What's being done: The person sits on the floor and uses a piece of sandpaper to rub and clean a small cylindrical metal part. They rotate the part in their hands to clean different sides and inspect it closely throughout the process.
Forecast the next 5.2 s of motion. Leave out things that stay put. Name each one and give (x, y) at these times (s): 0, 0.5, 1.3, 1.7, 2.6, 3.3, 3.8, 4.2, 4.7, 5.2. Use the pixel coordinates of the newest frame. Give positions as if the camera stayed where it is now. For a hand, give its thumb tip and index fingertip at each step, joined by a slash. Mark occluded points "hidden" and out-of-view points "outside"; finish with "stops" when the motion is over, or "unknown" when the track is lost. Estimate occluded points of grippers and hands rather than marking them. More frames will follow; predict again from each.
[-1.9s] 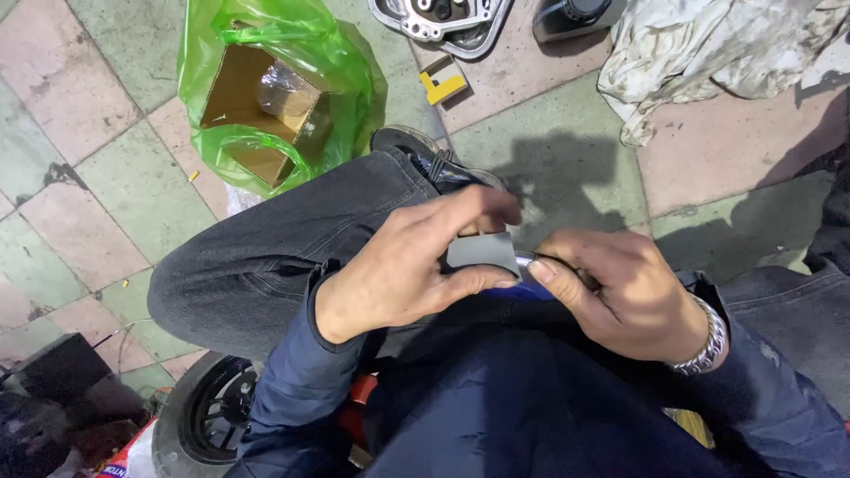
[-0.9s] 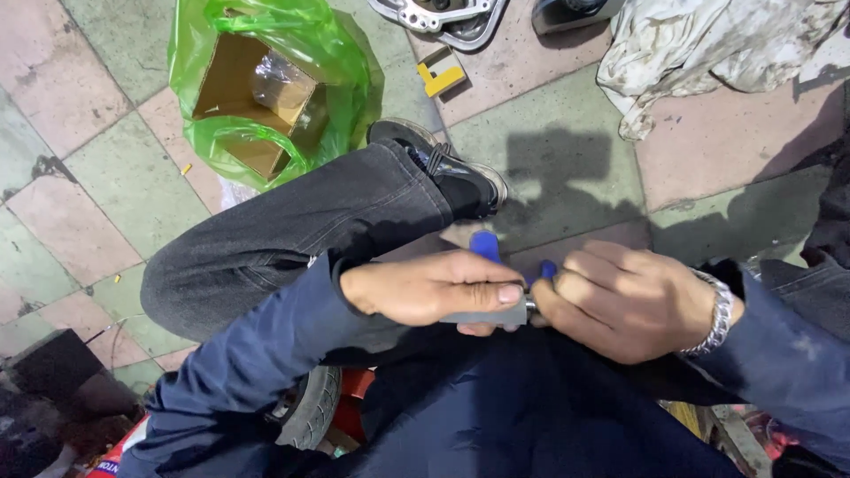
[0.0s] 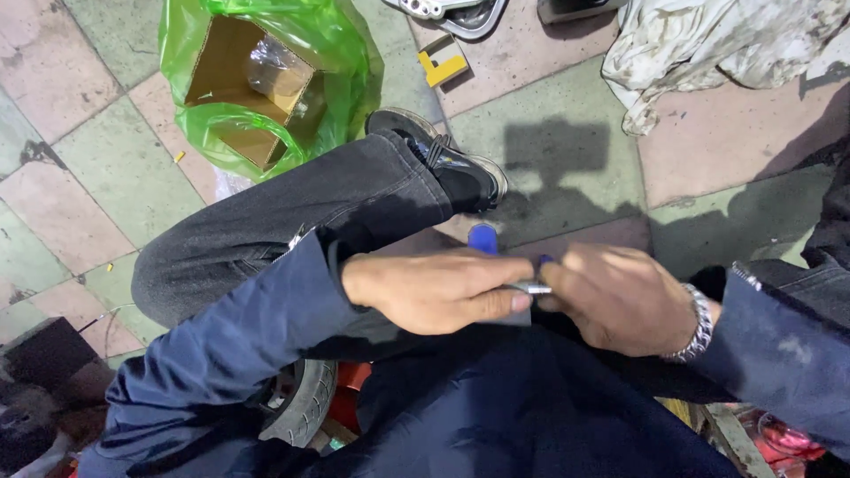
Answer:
small metal cylinder pin: (537, 288) (545, 279) (559, 307) (602, 233) (522, 178) (527, 170) (556, 200) (560, 201) (553, 200) (551, 200)
gray sandpaper piece: (507, 313) (504, 318) (497, 326) (470, 242) (544, 255) (595, 207) (634, 212) (631, 206) (639, 209) (641, 209)
left hand: (510, 301)/(524, 297) (529, 291)/(510, 272) (529, 301)/(533, 328) (490, 214)/(518, 198) (512, 187)/(502, 162) (524, 187)/(510, 151) (555, 227)/(539, 201) (563, 229)/(528, 222) (554, 230)/(526, 221) (543, 224)/(533, 201)
right hand: (553, 283)/(539, 267) (554, 286)/(555, 270) (579, 314)/(562, 283) (627, 238)/(589, 247) (514, 264)/(523, 234) (564, 212)/(571, 204) (577, 210)/(602, 199) (587, 204)/(614, 192) (587, 204)/(606, 189) (597, 207)/(602, 196)

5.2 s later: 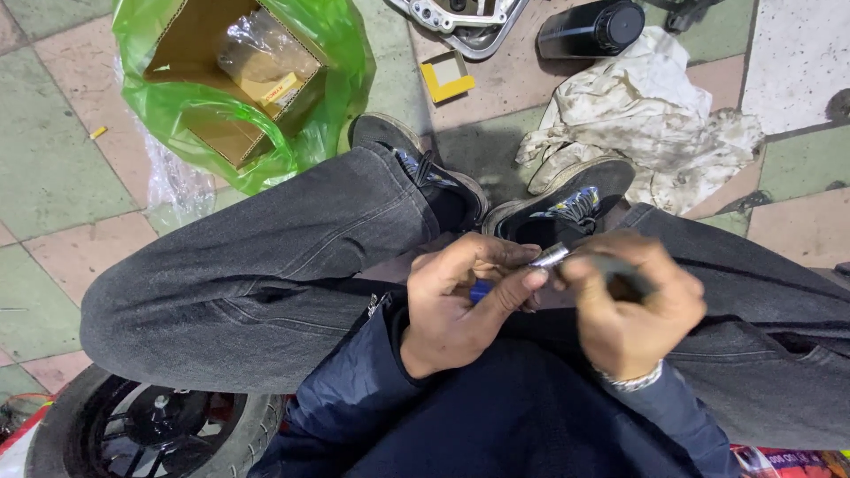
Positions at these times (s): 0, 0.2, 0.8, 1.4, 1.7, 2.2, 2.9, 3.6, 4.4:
small metal cylinder pin: (547, 259) (547, 257) (551, 265) (554, 275) (553, 280) (553, 276) (538, 260) (544, 265) (536, 258)
gray sandpaper piece: (615, 272) (619, 268) (614, 269) (615, 281) (610, 287) (617, 280) (596, 291) (593, 284) (591, 275)
left hand: (537, 281)/(530, 257) (540, 280)/(528, 260) (541, 286)/(550, 270) (553, 292)/(540, 293) (544, 302)/(558, 284) (554, 301)/(554, 286) (509, 248)/(519, 296) (536, 265)/(530, 284) (541, 268)/(531, 251)
right hand: (574, 262)/(583, 255) (569, 256)/(592, 260) (562, 256)/(561, 247) (553, 270)/(561, 255) (552, 275)/(562, 257) (558, 269)/(558, 259) (553, 277)/(580, 276) (549, 261)/(581, 273) (543, 255)/(571, 267)

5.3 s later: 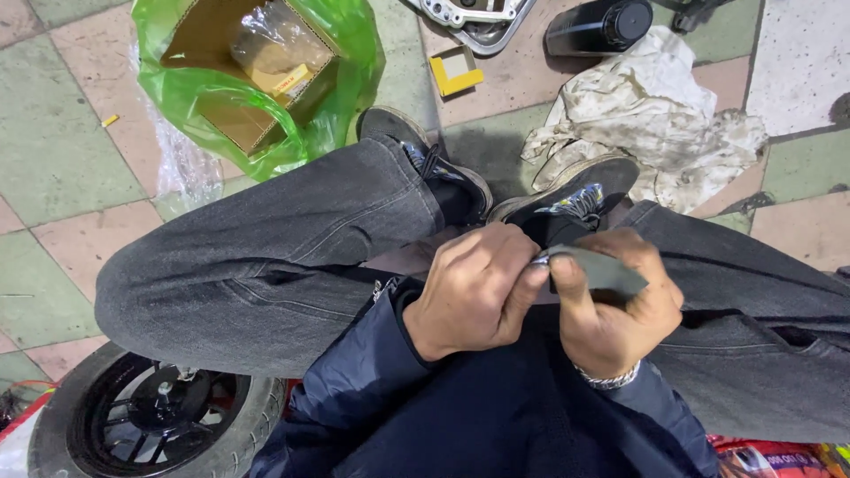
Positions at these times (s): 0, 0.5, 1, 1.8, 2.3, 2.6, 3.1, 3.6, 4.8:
gray sandpaper piece: (599, 271) (597, 268) (606, 274) (597, 264) (596, 264) (593, 253) (590, 254) (587, 258) (635, 224)
left hand: (549, 267)/(542, 250) (547, 270)/(540, 248) (549, 274)/(539, 247) (542, 255)/(527, 244) (542, 261)/(528, 247) (540, 263)/(526, 253) (539, 263)/(527, 253) (540, 263)/(522, 255) (541, 269)/(533, 244)
right hand: (551, 247)/(582, 255) (550, 247)/(588, 248) (552, 256)/(591, 258) (550, 250)/(583, 241) (545, 251)/(586, 241) (539, 243)/(579, 230) (537, 244)/(578, 227) (531, 249)/(567, 236) (578, 210)/(616, 207)

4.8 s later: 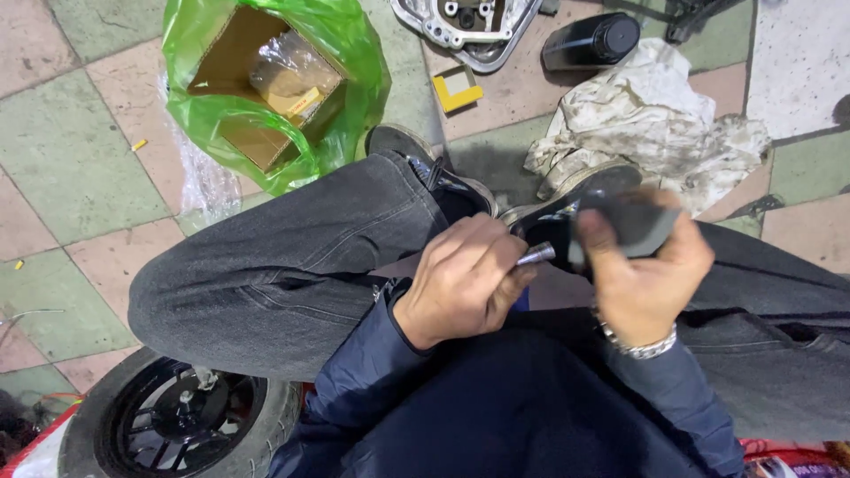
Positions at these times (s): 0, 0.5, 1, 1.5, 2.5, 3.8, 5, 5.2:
small metal cylinder pin: (534, 256) (524, 245) (530, 236) (533, 241) (533, 239) (528, 246) (526, 251) (524, 252)
gray sandpaper piece: (627, 226) (583, 244) (600, 246) (587, 258) (589, 262) (585, 260) (590, 268) (587, 273)
left hand: (535, 266)/(528, 245) (536, 252)/(531, 226) (530, 246)/(525, 221) (529, 246)/(528, 229) (527, 248)/(524, 223) (515, 246)/(528, 231) (512, 257)/(517, 250) (524, 259)/(514, 247)
right hand: (572, 213)/(609, 210) (551, 250)/(574, 238) (551, 247)/(585, 235) (543, 247)/(575, 240) (550, 248)/(586, 239) (539, 235)/(577, 239) (541, 262)/(583, 260) (539, 257)/(573, 259)

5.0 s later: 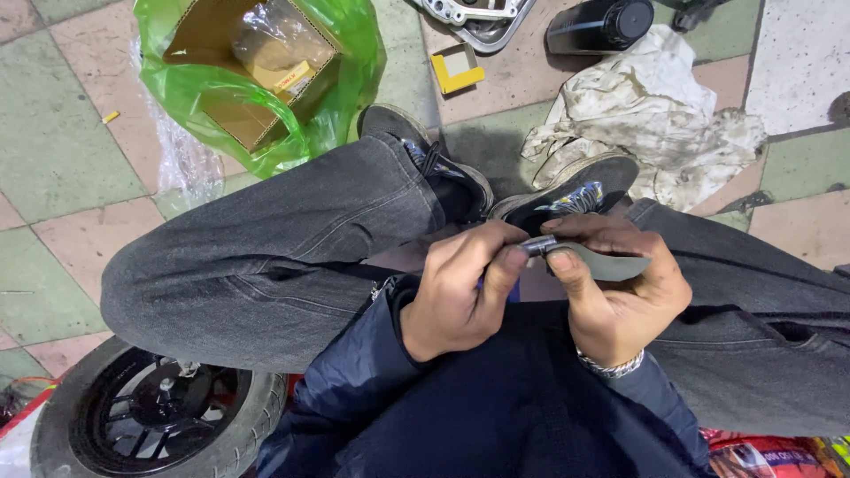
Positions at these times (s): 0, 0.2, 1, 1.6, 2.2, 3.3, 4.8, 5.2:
small metal cylinder pin: (537, 246) (533, 247) (540, 246) (537, 257) (533, 255) (535, 251) (537, 264) (540, 261)
gray sandpaper piece: (602, 263) (598, 268) (598, 266) (594, 261) (592, 262) (584, 283) (596, 274) (599, 276)
left hand: (521, 252)/(526, 244) (534, 254)/(523, 241) (534, 257)/(524, 228) (543, 262)/(528, 238) (541, 262)/(526, 243) (511, 242)/(517, 287) (544, 271)/(532, 251) (528, 270)/(533, 251)
right hand: (549, 256)/(593, 254) (547, 251)/(584, 253) (547, 250)/(583, 243) (545, 244)/(583, 238) (542, 247)/(582, 239) (535, 250)/(565, 258) (547, 255)/(581, 247) (546, 248)/(584, 249)

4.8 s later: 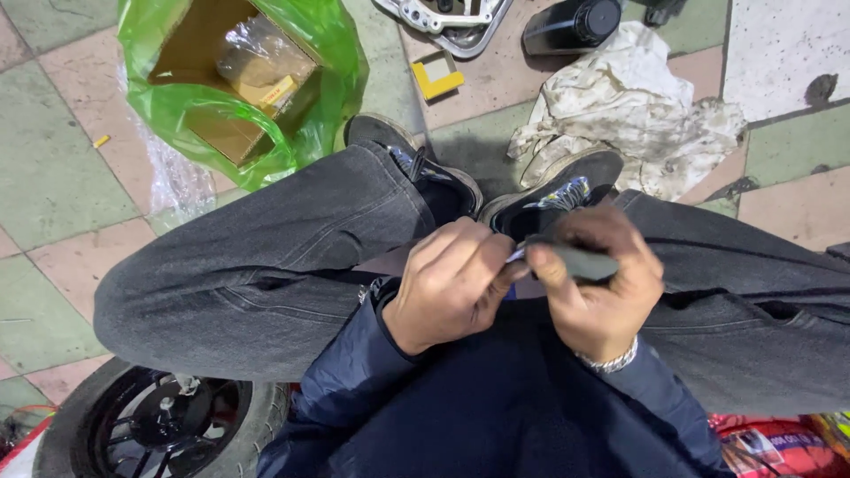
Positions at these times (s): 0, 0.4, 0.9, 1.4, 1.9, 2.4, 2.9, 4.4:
small metal cylinder pin: (517, 254) (520, 251) (523, 254) (533, 260) (523, 260) (524, 255) (527, 256) (518, 251)
gray sandpaper piece: (576, 260) (579, 262) (582, 265) (622, 245) (586, 266) (595, 263) (589, 268) (572, 272)
left hand: (523, 260)/(512, 242) (507, 259)/(513, 241) (523, 263)/(512, 241) (532, 270)/(518, 249) (523, 273)/(512, 246) (518, 262)/(509, 249) (521, 260)/(512, 249) (512, 259)/(506, 262)
right hand: (526, 244)/(561, 235) (525, 238)/(564, 237) (527, 249)/(570, 239) (570, 224)/(608, 214) (535, 255)/(569, 244) (542, 247)/(574, 237) (536, 260)/(564, 245) (524, 259)/(552, 252)

